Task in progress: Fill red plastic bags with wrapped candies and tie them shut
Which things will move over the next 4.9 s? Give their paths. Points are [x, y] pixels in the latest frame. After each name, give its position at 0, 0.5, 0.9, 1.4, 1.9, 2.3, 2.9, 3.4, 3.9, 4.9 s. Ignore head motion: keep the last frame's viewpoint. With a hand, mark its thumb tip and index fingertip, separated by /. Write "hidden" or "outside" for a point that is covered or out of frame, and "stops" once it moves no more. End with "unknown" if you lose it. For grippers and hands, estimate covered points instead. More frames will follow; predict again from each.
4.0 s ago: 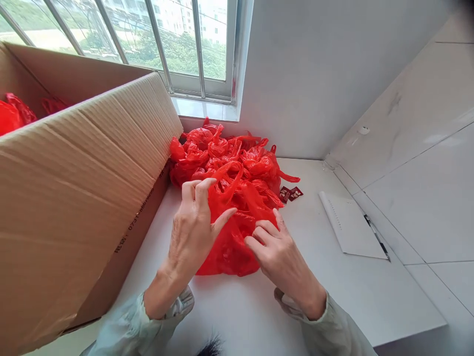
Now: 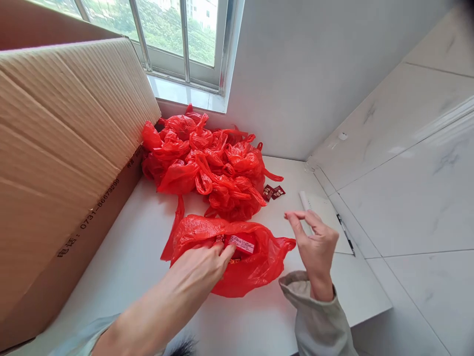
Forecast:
dark red candy packet: [267, 193] [268, 193] [288, 242] [214, 256] stops
red and white candy packet: hidden [215, 238] [215, 238] [213, 237] [222, 234] [230, 232] [245, 223] [242, 225] [240, 215] [242, 220]
left hand: [195, 276]/[239, 260] [190, 241]/[203, 241] [138, 250]/[194, 217] [165, 262]/[207, 234] [217, 252]/[223, 263] [227, 250]/[232, 221] [238, 228]/[243, 216] unknown
right hand: [287, 214]/[283, 217] [265, 197]/[262, 192] [283, 247]/[279, 227] [223, 236]/[211, 230] [226, 240]/[229, 244] [241, 226]/[246, 227] [253, 222]/[258, 226] [256, 221]/[267, 225] [256, 217]/[264, 215] [256, 230]/[270, 238]

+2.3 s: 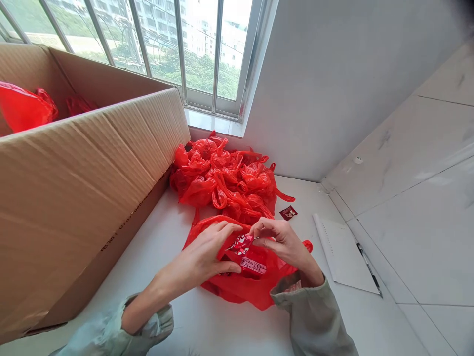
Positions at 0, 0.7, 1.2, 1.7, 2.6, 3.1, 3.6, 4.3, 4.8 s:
red and white candy packet: [241, 244] [256, 237] [253, 238] [251, 229] [253, 233] [253, 243] [255, 240] [245, 233] [246, 232]
left hand: [237, 263]/[243, 235] [249, 241]/[254, 231] unknown
right hand: [252, 241]/[257, 242] [263, 236]/[268, 241] [265, 235]/[276, 242] [266, 232]/[274, 231] [265, 245]/[279, 254] [262, 240]/[278, 254] [266, 233]/[285, 249] [257, 247]/[274, 259] [259, 249]/[271, 261]

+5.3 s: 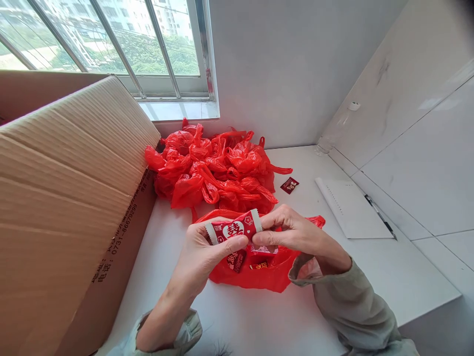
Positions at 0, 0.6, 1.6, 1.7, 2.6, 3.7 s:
red and white candy packet: [234, 229] [239, 233] [242, 234] [256, 239] [244, 256] hidden
right hand: [252, 241]/[263, 255] [254, 237]/[275, 247] [259, 234]/[285, 244] [265, 238]/[292, 248] [243, 257]/[262, 259] [232, 250]/[235, 244]

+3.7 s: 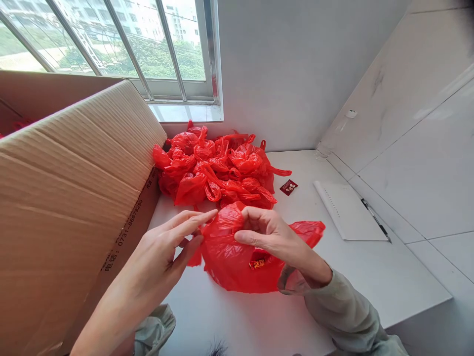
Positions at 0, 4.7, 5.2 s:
red plastic bag: [243, 253] [232, 254] [246, 253]
left hand: [207, 234]/[220, 214] [182, 222]/[192, 231] [259, 292]/[234, 218]
right hand: [234, 239]/[236, 236] [310, 214]/[323, 221] [267, 265]/[263, 275]

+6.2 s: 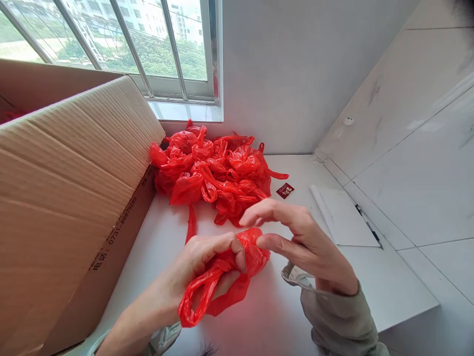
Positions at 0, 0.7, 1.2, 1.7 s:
red plastic bag: [231, 271] [236, 268] [234, 262] [233, 256]
left hand: [241, 275]/[235, 278] [231, 255]/[221, 261] [175, 296]/[202, 288] [185, 263]/[186, 276]
right hand: [251, 246]/[239, 235] [251, 241]/[247, 249] [284, 221]/[283, 229] [281, 221]/[279, 228]

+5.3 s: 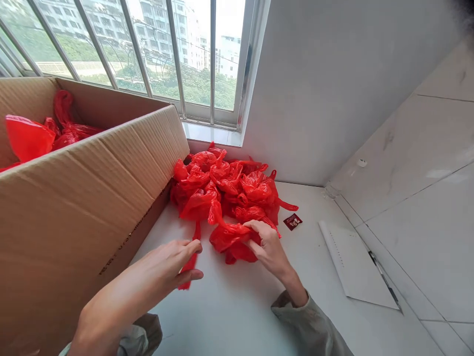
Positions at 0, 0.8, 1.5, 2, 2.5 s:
red plastic bag: [234, 240] [235, 272] [226, 270] [210, 304] [216, 300]
left hand: [200, 269]/[199, 260] [229, 273]/[233, 265] [209, 250]/[212, 251] [209, 263]/[206, 256] [213, 246]/[219, 239]
right hand: [246, 237]/[240, 232] [265, 272]/[265, 277] [259, 299]/[266, 291] [233, 314]/[233, 319] [242, 307]/[243, 313]

